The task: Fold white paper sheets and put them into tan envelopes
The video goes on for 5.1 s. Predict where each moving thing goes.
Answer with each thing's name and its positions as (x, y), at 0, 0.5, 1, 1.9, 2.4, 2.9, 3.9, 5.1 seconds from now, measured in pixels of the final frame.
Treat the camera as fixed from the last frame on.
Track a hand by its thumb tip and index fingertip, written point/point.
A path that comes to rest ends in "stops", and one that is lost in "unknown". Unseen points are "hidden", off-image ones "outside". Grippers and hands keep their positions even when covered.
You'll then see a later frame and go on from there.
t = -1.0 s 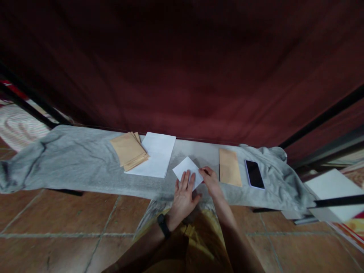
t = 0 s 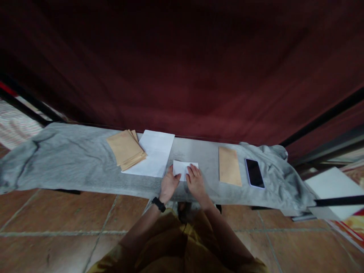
left hand: (179, 174)/(175, 167) (186, 177)/(185, 168) (183, 175)/(180, 165) (181, 173)/(181, 165) (183, 171)/(180, 163) (183, 173)/(177, 163) (181, 178)/(176, 167) (182, 183)/(178, 171)
right hand: (188, 176)/(187, 168) (188, 177)/(186, 168) (189, 174)/(190, 165) (185, 173)/(186, 164) (187, 171)/(189, 163) (196, 172)/(198, 163) (191, 177)/(195, 167) unknown

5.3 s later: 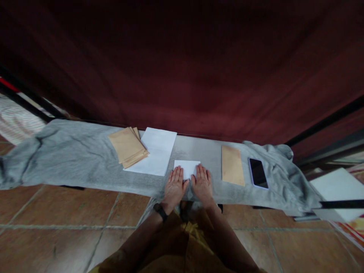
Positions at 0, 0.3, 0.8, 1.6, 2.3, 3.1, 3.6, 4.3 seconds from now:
left hand: (187, 181)/(183, 169) (188, 178)/(186, 167) (188, 177)/(185, 165) (186, 177)/(183, 165) (187, 177)/(191, 166) (185, 172)/(185, 162) (185, 173)/(181, 161) (184, 177)/(180, 164)
right hand: (194, 177)/(197, 167) (194, 177)/(197, 167) (194, 177)/(198, 167) (190, 177)/(190, 168) (190, 172)/(189, 165) (191, 171)/(194, 162) (196, 174)/(200, 165) (191, 179)/(193, 169)

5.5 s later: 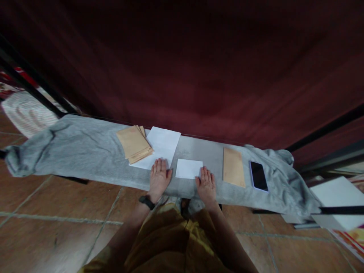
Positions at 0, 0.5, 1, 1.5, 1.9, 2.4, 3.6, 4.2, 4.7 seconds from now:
tan envelope: (133, 142) (133, 142) (132, 140) (151, 154) (169, 168) (170, 173) (179, 180) (181, 182) (178, 179)
left hand: (170, 171)/(166, 162) (159, 161)/(154, 154) (136, 149)/(133, 151) unknown
right hand: (198, 179)/(202, 169) (198, 179)/(202, 169) (198, 179)/(202, 169) (199, 179)/(202, 169) (190, 177)/(189, 170) (188, 184)/(184, 180) (205, 180)/(203, 176) (195, 183)/(192, 182) unknown

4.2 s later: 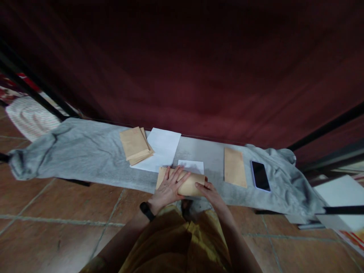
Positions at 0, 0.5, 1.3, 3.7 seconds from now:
tan envelope: (181, 183) (178, 180) (165, 180) (170, 185)
left hand: (185, 196)/(189, 173) (175, 192)/(178, 170) (161, 191)/(160, 172) (167, 198)/(170, 174)

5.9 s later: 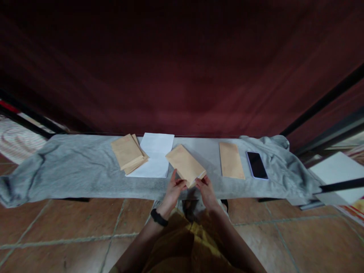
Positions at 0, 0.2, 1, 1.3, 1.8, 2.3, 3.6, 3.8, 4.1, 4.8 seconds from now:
tan envelope: (185, 165) (190, 166) (185, 166) (185, 167) (184, 166) (184, 167) (184, 166) (184, 166) (184, 167) (196, 159)
left hand: (186, 180)/(177, 169) (186, 182)/(180, 167) (191, 162)/(189, 153) (191, 162)/(190, 154) (190, 176)/(192, 167) (182, 183)/(186, 176) (190, 179)/(191, 168) (186, 181)/(185, 171) (182, 182)/(179, 171) (188, 172)/(184, 164)
right hand: (196, 179)/(197, 175) (202, 179)/(202, 175) (195, 184)/(190, 178) (195, 184)/(191, 178) (193, 189)/(190, 180) (194, 183)/(189, 179) (187, 190)/(185, 180) (186, 190)/(185, 179) (186, 189)/(186, 177) (198, 172)/(190, 170)

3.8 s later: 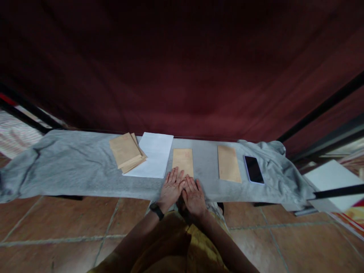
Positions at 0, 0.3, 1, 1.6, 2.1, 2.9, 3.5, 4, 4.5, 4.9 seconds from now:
tan envelope: (183, 168) (182, 168) (195, 161) (190, 164) (186, 166) stops
left hand: (183, 183)/(183, 172) (179, 183)/(177, 172) (186, 174)/(182, 166) (185, 179)/(181, 169) (181, 177)/(182, 169) (193, 160)/(191, 152) (192, 178)/(195, 168) (194, 200)/(195, 188) (194, 202)/(198, 186) (192, 203)/(195, 189)
right hand: (184, 192)/(182, 181) (183, 191)/(183, 178) (196, 174)/(189, 171) (188, 184)/(186, 187) (188, 186)/(188, 176) (189, 185)/(190, 174) (193, 183)/(194, 172) (187, 173)/(184, 166) (182, 162)/(183, 154) (189, 177)/(187, 168)

